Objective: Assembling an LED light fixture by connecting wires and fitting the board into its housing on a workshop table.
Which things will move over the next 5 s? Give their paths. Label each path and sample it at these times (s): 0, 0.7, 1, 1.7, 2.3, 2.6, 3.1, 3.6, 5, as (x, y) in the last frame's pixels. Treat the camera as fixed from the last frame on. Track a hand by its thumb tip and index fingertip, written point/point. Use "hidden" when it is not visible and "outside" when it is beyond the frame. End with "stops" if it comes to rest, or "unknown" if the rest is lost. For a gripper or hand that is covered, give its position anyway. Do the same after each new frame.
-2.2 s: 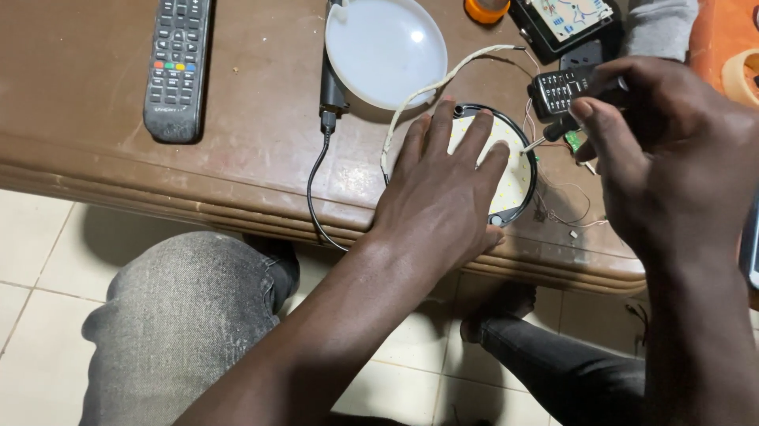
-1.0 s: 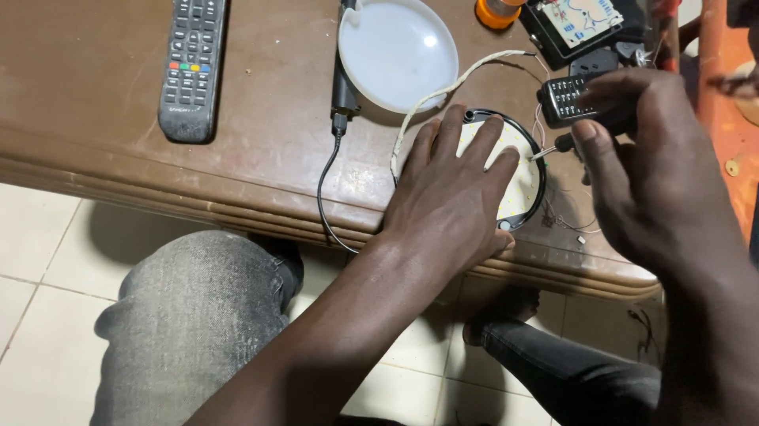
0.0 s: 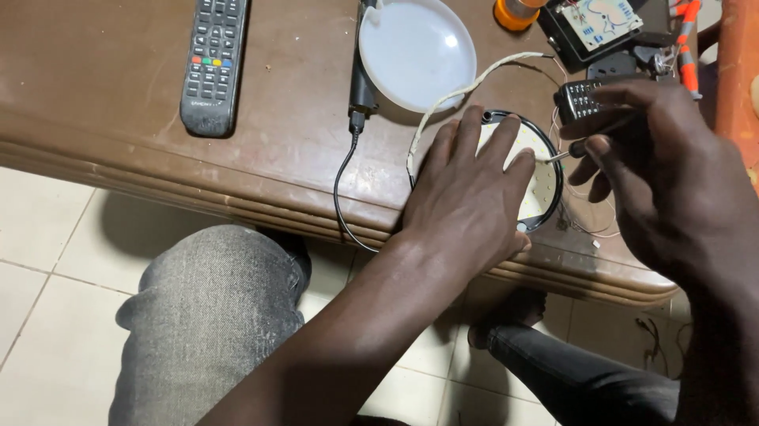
black-handled screwdriver: (595, 140) (610, 131) (608, 130) (613, 133) (612, 132) (618, 122) (646, 120) (661, 104) (568, 47)
round black LED light housing: (499, 173) (498, 172) (497, 172) (499, 173) (498, 174) (500, 172) (499, 174) (503, 173) (537, 161)
left hand: (525, 244)/(528, 154) (526, 243)/(526, 151) (529, 242)/(526, 149) (529, 243)/(523, 156) (526, 243)/(525, 155) (527, 241)/(526, 153) (525, 244)/(525, 152) (533, 246)/(530, 154) (497, 138)/(469, 120)
right hand: (592, 138)/(601, 96) (582, 113)/(603, 113) (582, 103)/(606, 118) (603, 108)/(643, 85) (600, 118)/(609, 116) (587, 104)/(605, 112) (646, 94)/(653, 108) (647, 123)/(665, 106) (594, 168)/(603, 146)

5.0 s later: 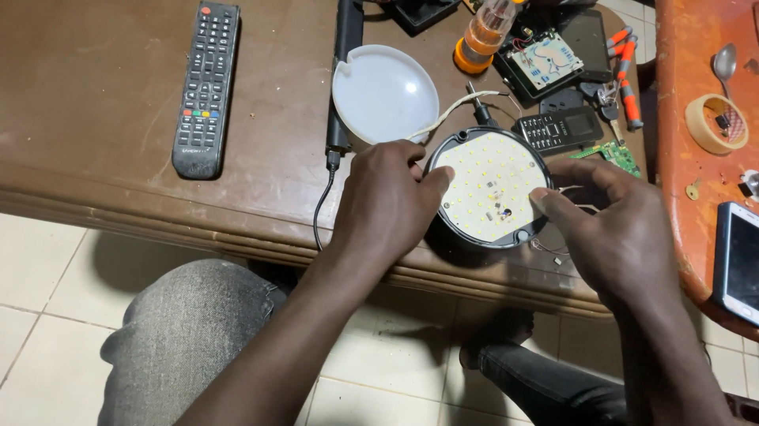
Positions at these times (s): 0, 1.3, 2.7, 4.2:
round black LED light housing: (489, 189) (506, 162) (481, 134) (477, 133)
left hand: (450, 171)/(429, 155) (464, 144)/(475, 130) (467, 148)/(456, 111) (471, 159)/(459, 116)
right hand: (537, 194)/(545, 173) (530, 197)/(529, 188) (506, 215)/(504, 200) (500, 199)/(494, 186)

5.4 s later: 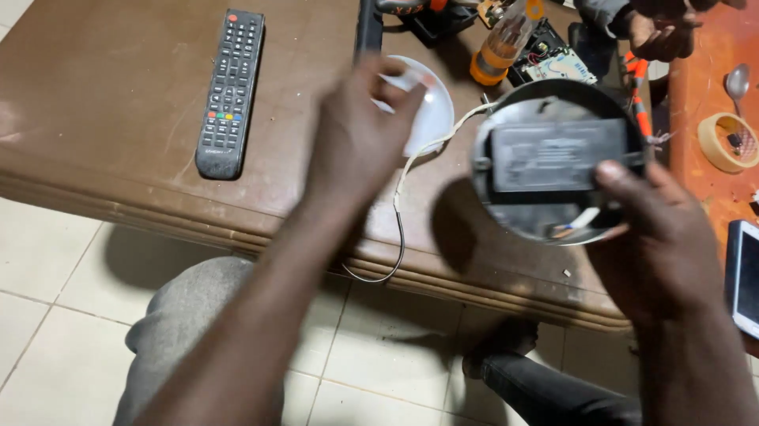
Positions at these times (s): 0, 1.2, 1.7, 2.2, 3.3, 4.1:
round black LED light housing: (560, 163) (549, 225) (548, 222) (546, 220) (543, 211) (505, 202)
long black laptop battery: (369, 41) (357, 63) (354, 70) (358, 72) (354, 77) (335, 75)
left hand: (419, 86)/(405, 77) (315, 157)/(315, 160) (336, 163)/(321, 151) (341, 173)/(330, 154) (330, 174)/(317, 159) (340, 176)/(322, 157)
right hand: (601, 172)/(583, 146) (576, 195)/(578, 188) (574, 192)/(578, 191) (575, 192)/(573, 184) (577, 188)/(575, 188) (542, 186)/(535, 184)

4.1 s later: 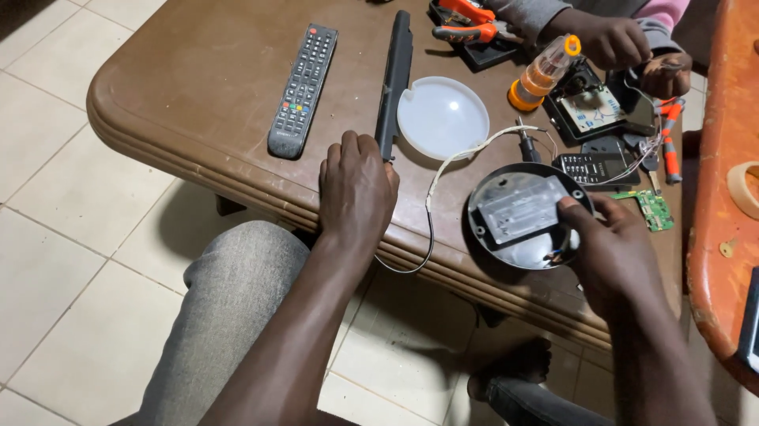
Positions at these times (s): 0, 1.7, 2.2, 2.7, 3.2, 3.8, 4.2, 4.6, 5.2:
round black LED light housing: (529, 217) (493, 220) stops
white dome diffuser cover: (442, 118) (442, 118) (442, 118) (442, 118) (442, 118) (442, 118) (442, 116) (455, 101) (688, 194)
left hand: (384, 171)/(372, 152) (548, 207)/(551, 200) (494, 165)/(507, 161) (437, 126)/(445, 131) (426, 122)/(443, 129) (476, 130)/(492, 111) (416, 150)/(433, 160) (448, 121)/(449, 121) (605, 244)/(627, 229)

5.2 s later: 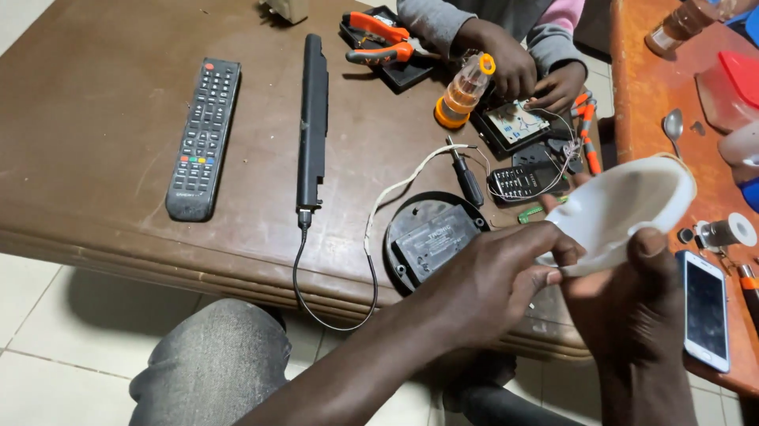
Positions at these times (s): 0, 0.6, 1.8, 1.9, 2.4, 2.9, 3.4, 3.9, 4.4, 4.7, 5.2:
round black LED light housing: (436, 243) (442, 246) (526, 223) (535, 224) (555, 242) (498, 228) (510, 218) (493, 226) (533, 237) (506, 218) (525, 218)
white dome diffuser cover: (619, 217) (660, 218) (573, 219) (575, 226) (617, 263) (535, 228) (540, 228) (532, 228) (566, 246) (549, 229) (537, 250)
left hand: (549, 276)/(568, 263) (481, 306)/(480, 210) (548, 225)/(538, 140) (557, 249)/(546, 143) (561, 330)/(593, 165) (520, 170)/(517, 151) (532, 188)/(523, 145) (519, 185)/(529, 159) (559, 220)/(554, 160) (507, 175)/(548, 151) (558, 218)/(538, 203)
right hand: (640, 238)/(608, 176) (706, 234)/(661, 172) (588, 228)/(546, 167) (604, 220)/(540, 177) (666, 216)/(541, 185) (495, 260)/(559, 173) (506, 259)/(567, 172) (529, 259)/(562, 172) (596, 268)/(603, 174) (617, 207)/(594, 162) (619, 201)/(570, 201)

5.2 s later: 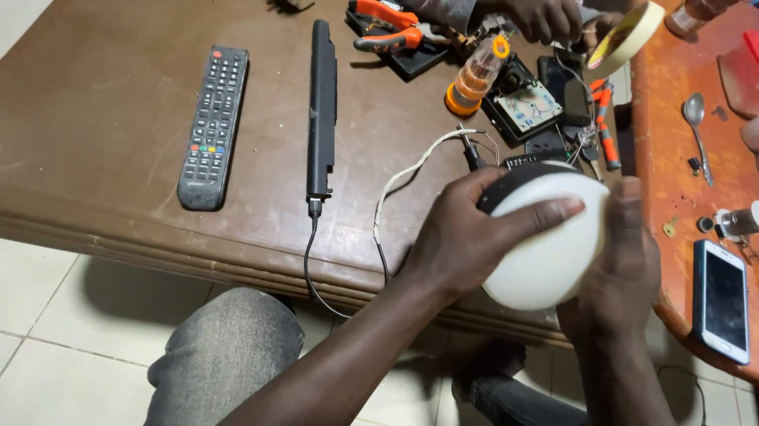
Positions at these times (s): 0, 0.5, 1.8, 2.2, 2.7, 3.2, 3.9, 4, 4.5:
round black LED light housing: (534, 207) (547, 208) (495, 214) (472, 242) (458, 245) (462, 243) stops
left hand: (569, 205)/(547, 191) (581, 234)/(560, 191) (468, 176)/(468, 137) (468, 210)/(494, 172) (499, 218)/(511, 208) (503, 221)/(507, 208) (507, 216)/(514, 201) stops
right hand: (633, 189)/(581, 190) (662, 188)/(606, 225) (562, 202)/(564, 202) (526, 206)/(531, 208) (521, 208)/(532, 225) (535, 212)/(526, 219) (524, 218)/(536, 223) (525, 218)/(531, 223) (540, 232)/(531, 212)

